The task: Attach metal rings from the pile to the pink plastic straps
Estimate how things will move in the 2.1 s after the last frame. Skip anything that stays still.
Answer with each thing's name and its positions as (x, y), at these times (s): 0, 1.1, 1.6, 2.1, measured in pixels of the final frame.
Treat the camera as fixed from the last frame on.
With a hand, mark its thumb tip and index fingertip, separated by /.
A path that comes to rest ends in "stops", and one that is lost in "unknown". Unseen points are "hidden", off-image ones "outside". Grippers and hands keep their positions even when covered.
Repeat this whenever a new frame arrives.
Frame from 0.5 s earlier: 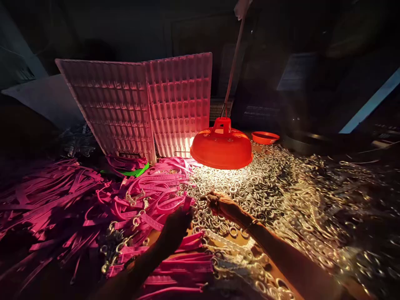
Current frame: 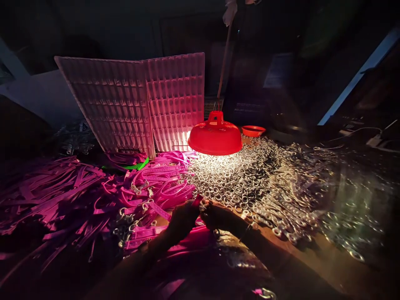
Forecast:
pink plastic strap: (197, 203) (186, 195) (198, 191) (202, 193)
left hand: (199, 208)/(199, 215) (197, 188)/(197, 195) (198, 188)/(201, 196) (201, 187)/(202, 197)
right hand: (201, 204)/(204, 208) (209, 173)/(208, 177) (212, 181)/(211, 190) (210, 185)/(210, 191)

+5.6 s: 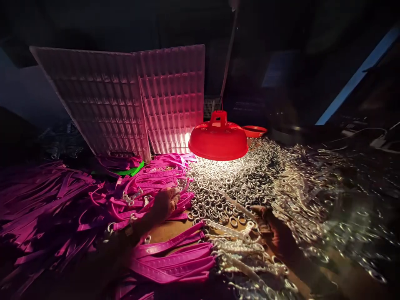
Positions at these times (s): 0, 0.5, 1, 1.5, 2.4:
pink plastic strap: hidden (192, 217) (188, 212) (185, 207) (191, 197)
metal ring: hidden hidden hidden (217, 174) (206, 195)
left hand: (180, 197)/(182, 199) (204, 225)/(199, 231) unknown
right hand: (251, 218)/(244, 213) (200, 215)/(204, 219) (211, 172)/(209, 170) (215, 178)/(215, 177) (210, 194)/(203, 197)

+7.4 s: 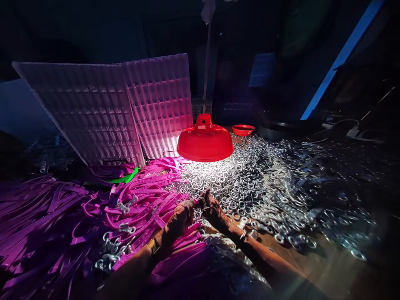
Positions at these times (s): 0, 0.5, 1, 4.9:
pink plastic strap: (194, 203) (189, 206) (199, 251) hidden
metal ring: (202, 201) (194, 194) hidden hidden
left hand: (194, 200)/(189, 213) (196, 201)/(192, 211) (205, 260)/(206, 277) (183, 203)/(182, 209)
right hand: (199, 199)/(197, 197) (193, 198)/(193, 198) (220, 280)/(210, 264) (201, 170)/(195, 168)

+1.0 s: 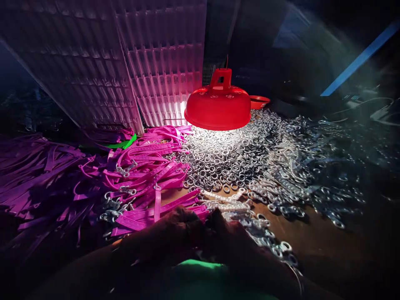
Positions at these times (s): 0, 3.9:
left hand: (206, 223)/(204, 236) (184, 171)/(183, 177)
right hand: (217, 238)/(208, 225) (204, 141)/(198, 138)

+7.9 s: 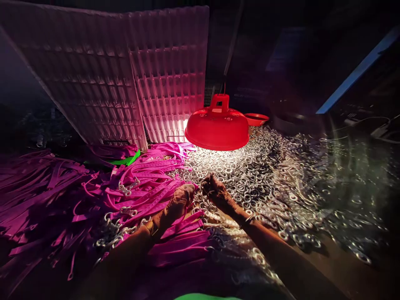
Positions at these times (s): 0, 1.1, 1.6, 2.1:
pink plastic strap: (194, 189) (195, 209) (201, 255) (198, 251)
metal ring: (205, 182) (203, 210) hidden hidden
left hand: (196, 186)/(193, 193) (206, 206)/(196, 219) (210, 274)/(212, 285) (207, 259)/(206, 275)
right hand: (204, 181)/(207, 188) (203, 226)/(198, 208) (215, 279)/(209, 272) unknown

